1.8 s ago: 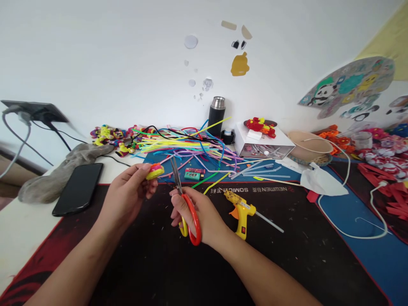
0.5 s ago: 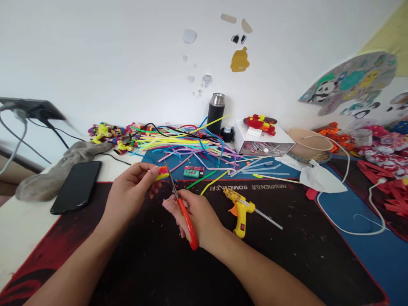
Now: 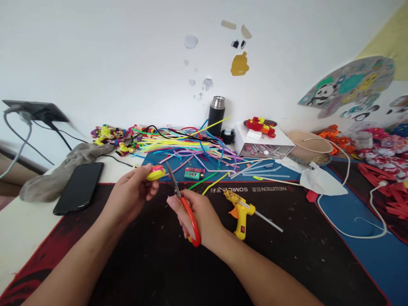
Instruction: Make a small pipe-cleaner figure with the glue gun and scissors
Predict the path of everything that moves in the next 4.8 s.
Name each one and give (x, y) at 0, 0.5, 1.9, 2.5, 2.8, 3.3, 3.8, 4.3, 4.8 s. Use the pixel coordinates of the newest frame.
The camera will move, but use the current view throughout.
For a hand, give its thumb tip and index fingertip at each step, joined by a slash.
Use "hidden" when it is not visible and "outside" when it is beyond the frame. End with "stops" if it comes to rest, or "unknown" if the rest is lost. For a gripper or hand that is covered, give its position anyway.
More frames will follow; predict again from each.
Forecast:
scissors with red and yellow handles: (183, 204) (185, 204) (187, 202) (192, 199) (191, 200) (188, 200) (188, 200) (188, 198) (150, 225)
small yellow, pink and orange pipe-cleaner figure: (156, 173) (156, 173) (171, 184) (175, 185) (176, 186) (175, 187) (175, 187) (154, 170) (150, 168)
left hand: (157, 165)/(154, 176) (157, 165)/(157, 176) (172, 178)/(173, 186) (174, 180)/(175, 187) (175, 182)/(176, 188) (176, 184)/(174, 190) (176, 183)/(174, 189) (154, 163)/(156, 171) (149, 161)/(149, 169)
right hand: (164, 200)/(172, 210) (170, 193)/(173, 206) (176, 185)/(175, 201) (186, 176)/(180, 201) (183, 179)/(179, 203) (182, 180)/(177, 201) (183, 179)/(177, 201) (183, 179)/(170, 194) (140, 232)/(149, 208)

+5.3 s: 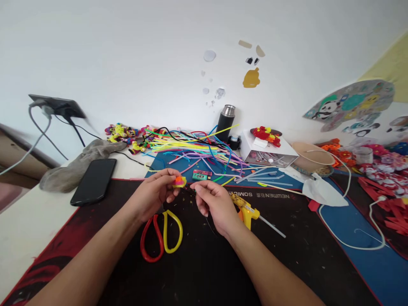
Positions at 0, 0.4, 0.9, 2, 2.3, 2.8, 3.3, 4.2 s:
small yellow, pink and orange pipe-cleaner figure: (180, 182) (175, 199) (173, 199) (173, 199) (172, 196) (171, 198) (168, 195) (176, 205)
thin black pipe cleaner: (205, 216) (209, 217) (188, 188) (187, 189) (188, 189) (186, 185) (185, 184) (191, 188)
left hand: (181, 176)/(179, 177) (192, 183)/(188, 191) (192, 184)/(182, 195) (189, 183)/(188, 185) (192, 186)/(187, 190) (185, 178)/(180, 190) (183, 175)/(177, 184) (195, 184)/(188, 198)
right hand: (193, 185)/(189, 190) (197, 182)/(188, 187) (189, 191)/(180, 186) (192, 187)/(183, 191) (193, 186)/(185, 192) (194, 185)/(185, 189) stops

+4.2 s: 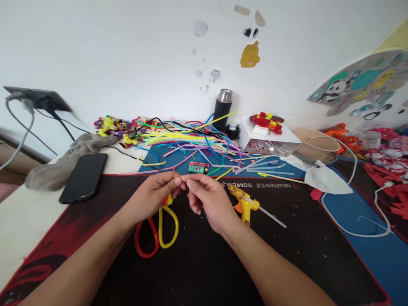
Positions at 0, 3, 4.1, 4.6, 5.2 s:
small yellow, pink and orange pipe-cleaner figure: (168, 200) (151, 198) (185, 180) (188, 176) (183, 175)
thin black pipe cleaner: (184, 181) (179, 172) hidden (205, 212) (205, 211)
left hand: (187, 178)/(182, 192) (160, 174)/(164, 187) (187, 174)/(186, 170) (187, 176)/(186, 171) (180, 168)/(181, 174)
right hand: (187, 179)/(180, 181) (175, 181)/(171, 190) (179, 185)/(181, 183) (190, 174)/(189, 178) (191, 173)/(188, 172)

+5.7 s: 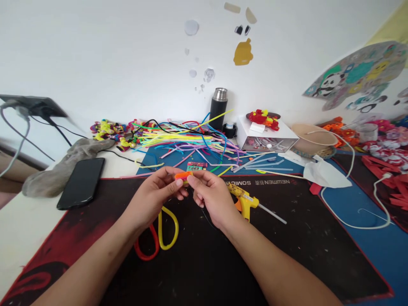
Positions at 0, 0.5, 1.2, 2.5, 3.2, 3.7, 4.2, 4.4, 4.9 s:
small yellow, pink and orange pipe-cleaner figure: (184, 177) (184, 178) (184, 178) (186, 181) (184, 185) (172, 172) (166, 168) (174, 174) (182, 182)
left hand: (187, 181)/(185, 175) (187, 180)/(186, 176) (187, 178)/(185, 177) (186, 178)/(185, 182) (186, 180)/(186, 182) (175, 174)/(175, 174) (175, 169)/(169, 172) (178, 170)/(176, 177) (185, 179)/(182, 183)
right hand: (187, 175)/(188, 177) (194, 167)/(194, 184) (192, 169)/(193, 187) (190, 170)/(188, 189) (187, 173)/(188, 188) (201, 161)/(194, 172) (197, 165)/(192, 176) (197, 166)/(192, 176) (194, 167)/(189, 177)

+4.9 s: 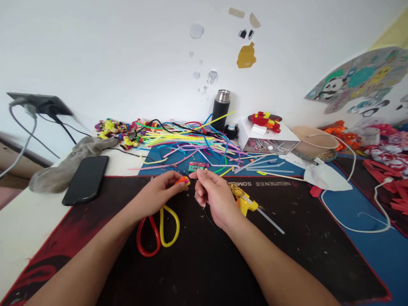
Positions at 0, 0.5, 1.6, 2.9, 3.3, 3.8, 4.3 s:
small yellow, pink and orange pipe-cleaner figure: (184, 181) (173, 172) (176, 183) (171, 173) (177, 177) (180, 181) (180, 189)
thin black pipe cleaner: (205, 210) (204, 211) (204, 210) (208, 217) (209, 218) (209, 220) (207, 215)
left hand: (187, 178)/(184, 183) (182, 173)/(178, 167) (181, 186)/(176, 182) (174, 173)/(179, 178) (182, 177)/(190, 169) (186, 184)/(193, 174) (183, 191)/(184, 187)
right hand: (196, 167)/(191, 177) (195, 168)/(190, 178) (196, 168)/(193, 176) (188, 174)/(189, 184) (187, 177)/(188, 185) (183, 182)/(188, 186) (189, 176)/(189, 183)

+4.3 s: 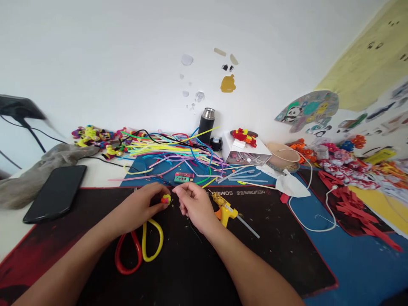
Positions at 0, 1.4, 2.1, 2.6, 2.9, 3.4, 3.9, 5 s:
thin black pipe cleaner: (191, 225) (186, 213) stops
left hand: (168, 202)/(170, 198) (155, 176)/(159, 179) (158, 181)/(162, 183) (160, 182)/(163, 186) (161, 183)/(163, 187) (159, 182)/(162, 186) (159, 182)/(162, 187) (162, 184)/(166, 188)
right hand: (175, 187)/(175, 194) (181, 157)/(182, 154) (191, 154)/(193, 155) (200, 153)/(200, 155) (194, 160)/(194, 160) (182, 162)/(184, 160) (181, 162)/(181, 160) (175, 159)/(177, 160)

